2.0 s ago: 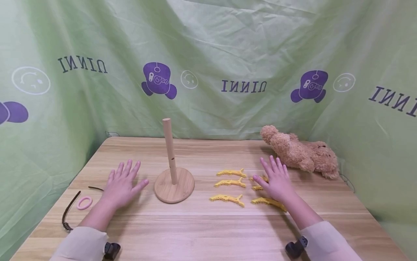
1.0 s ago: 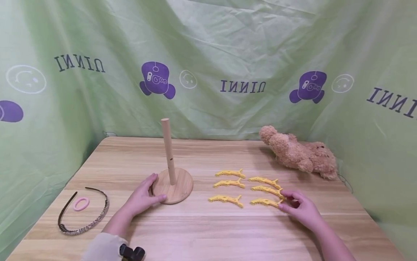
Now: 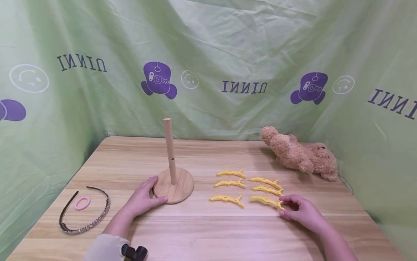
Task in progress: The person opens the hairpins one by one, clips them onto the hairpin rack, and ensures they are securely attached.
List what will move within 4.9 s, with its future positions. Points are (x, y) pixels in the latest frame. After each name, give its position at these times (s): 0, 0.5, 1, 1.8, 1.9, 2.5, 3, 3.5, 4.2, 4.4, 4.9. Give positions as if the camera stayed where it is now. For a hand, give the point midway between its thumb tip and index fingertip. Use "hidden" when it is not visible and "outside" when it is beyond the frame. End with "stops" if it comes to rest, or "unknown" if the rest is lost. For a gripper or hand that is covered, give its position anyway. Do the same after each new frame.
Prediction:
yellow hair clip: (267, 201) (235, 178) (204, 169) (178, 174) stops
right hand: (280, 208) (249, 181) (216, 173) (188, 175) (187, 175) (187, 175) (203, 172) (235, 175) (271, 184) (277, 187) (279, 193)

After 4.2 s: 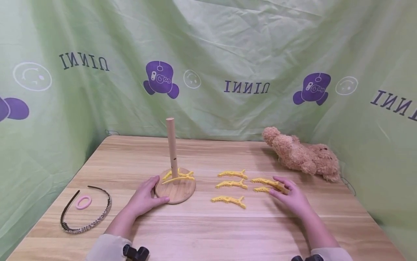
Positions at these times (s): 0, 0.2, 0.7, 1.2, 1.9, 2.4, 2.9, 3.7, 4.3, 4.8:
yellow hair clip: (267, 190) (267, 190) (270, 191) (270, 191) (265, 178) (235, 167) (206, 165) (178, 167) (178, 171) (178, 171)
right hand: (273, 185) (279, 188) (281, 194) (281, 197) (273, 184) (246, 171) (217, 167) (187, 170) (186, 171) (193, 169)

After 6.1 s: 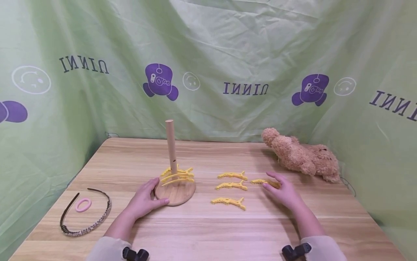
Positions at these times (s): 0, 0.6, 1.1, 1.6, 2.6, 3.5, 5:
yellow hair clip: (265, 182) (266, 183) (267, 182) (267, 182) (239, 165) (189, 163) (177, 168)
right hand: (266, 179) (276, 185) (277, 186) (278, 186) (249, 170) (199, 168) (186, 168)

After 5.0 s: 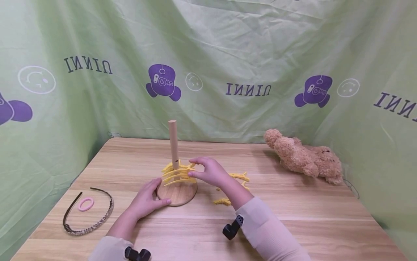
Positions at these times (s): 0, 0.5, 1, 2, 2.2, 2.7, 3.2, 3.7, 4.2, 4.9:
yellow hair clip: (224, 202) (224, 202) (224, 202) (224, 202) (230, 202) (230, 200) (228, 181) (214, 163) (192, 159) (178, 163)
right hand: (188, 168) (205, 169) (230, 183) (240, 203) (240, 205) (241, 206) (239, 187) (226, 170) (202, 164) (188, 164)

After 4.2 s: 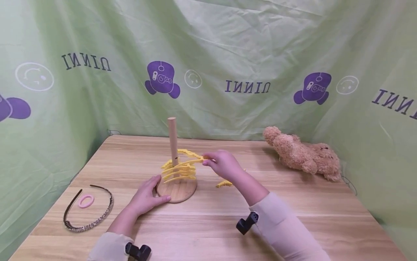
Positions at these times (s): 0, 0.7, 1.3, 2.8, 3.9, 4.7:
yellow hair clip: (192, 157) (178, 160) stops
yellow hair clip: (226, 183) (226, 183) (226, 183) (226, 183) (232, 181) (218, 155)
right hand: (202, 161) (187, 162) (187, 161) (240, 182) (241, 187) (230, 161)

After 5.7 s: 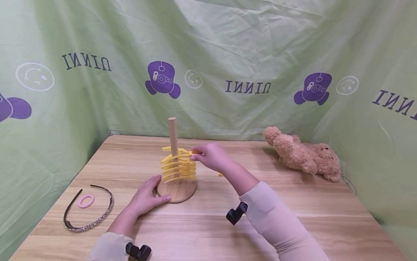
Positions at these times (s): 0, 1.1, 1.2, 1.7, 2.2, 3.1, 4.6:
yellow hair clip: (221, 175) (221, 175) (221, 175) (221, 175) (221, 175) (235, 173) (226, 146)
right hand: (190, 156) (195, 155) (199, 155) (225, 161) (239, 170) (243, 173) (236, 149)

